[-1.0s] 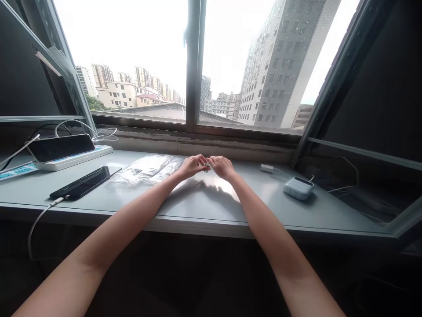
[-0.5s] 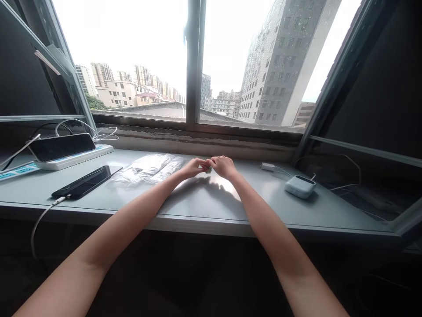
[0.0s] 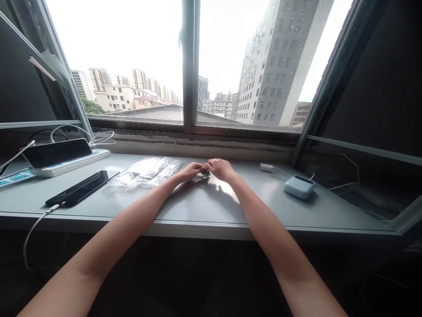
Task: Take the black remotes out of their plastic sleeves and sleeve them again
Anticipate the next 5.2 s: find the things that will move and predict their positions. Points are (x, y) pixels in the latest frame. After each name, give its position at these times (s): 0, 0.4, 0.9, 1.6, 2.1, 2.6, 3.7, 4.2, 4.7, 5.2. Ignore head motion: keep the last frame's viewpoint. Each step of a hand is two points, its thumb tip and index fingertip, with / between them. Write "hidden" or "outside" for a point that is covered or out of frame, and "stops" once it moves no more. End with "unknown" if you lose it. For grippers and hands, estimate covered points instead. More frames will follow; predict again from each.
tiny green bottle cap: hidden hidden hidden (206, 166) (206, 167) (206, 166) (211, 166) (212, 173) stops
right hand: (207, 164)/(208, 169) (206, 163)/(208, 168) (206, 163)/(207, 168) (209, 166)/(205, 167) (207, 168)/(204, 168) (205, 168)/(203, 167) (214, 169)/(210, 168) (215, 174)/(211, 173) (213, 161)/(204, 159) (214, 162)/(202, 161)

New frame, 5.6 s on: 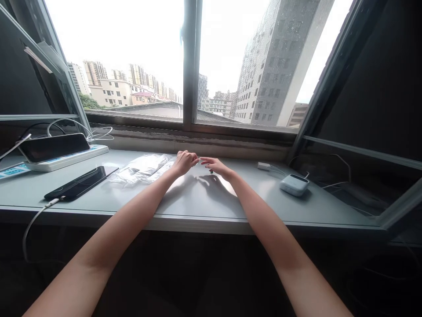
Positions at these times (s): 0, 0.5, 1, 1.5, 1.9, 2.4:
small green glass bottle: (196, 161) (194, 156) (194, 155) (190, 156) (191, 152) (192, 149)
left hand: (200, 159)/(197, 163) (198, 155)/(195, 160) (196, 152)/(194, 159) (193, 152)/(189, 160) (194, 149)/(192, 154) (196, 141)/(193, 148)
right hand: (209, 168)/(199, 159) (206, 168)/(198, 157) (204, 166)/(196, 158) (201, 168)/(194, 162) (202, 161)/(196, 154) (207, 150)/(200, 146)

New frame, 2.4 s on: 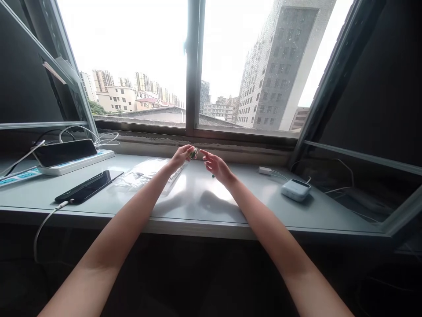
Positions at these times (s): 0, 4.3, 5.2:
left hand: (197, 147)/(195, 153) (203, 155)/(198, 161) (203, 155)/(199, 162)
right hand: (208, 155)/(201, 151) (268, 177)/(279, 151) (212, 171)/(201, 156)

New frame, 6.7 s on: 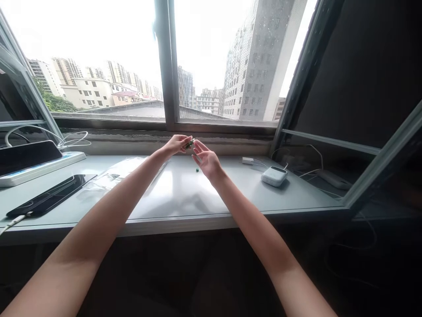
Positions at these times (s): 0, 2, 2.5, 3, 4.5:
small green glass bottle: (189, 144) (184, 162) (185, 164) (183, 161) (184, 150)
left hand: (196, 136)/(191, 145) (191, 156)/(188, 163) (192, 156)/(189, 163) (189, 154)/(187, 159) (192, 148)/(186, 152)

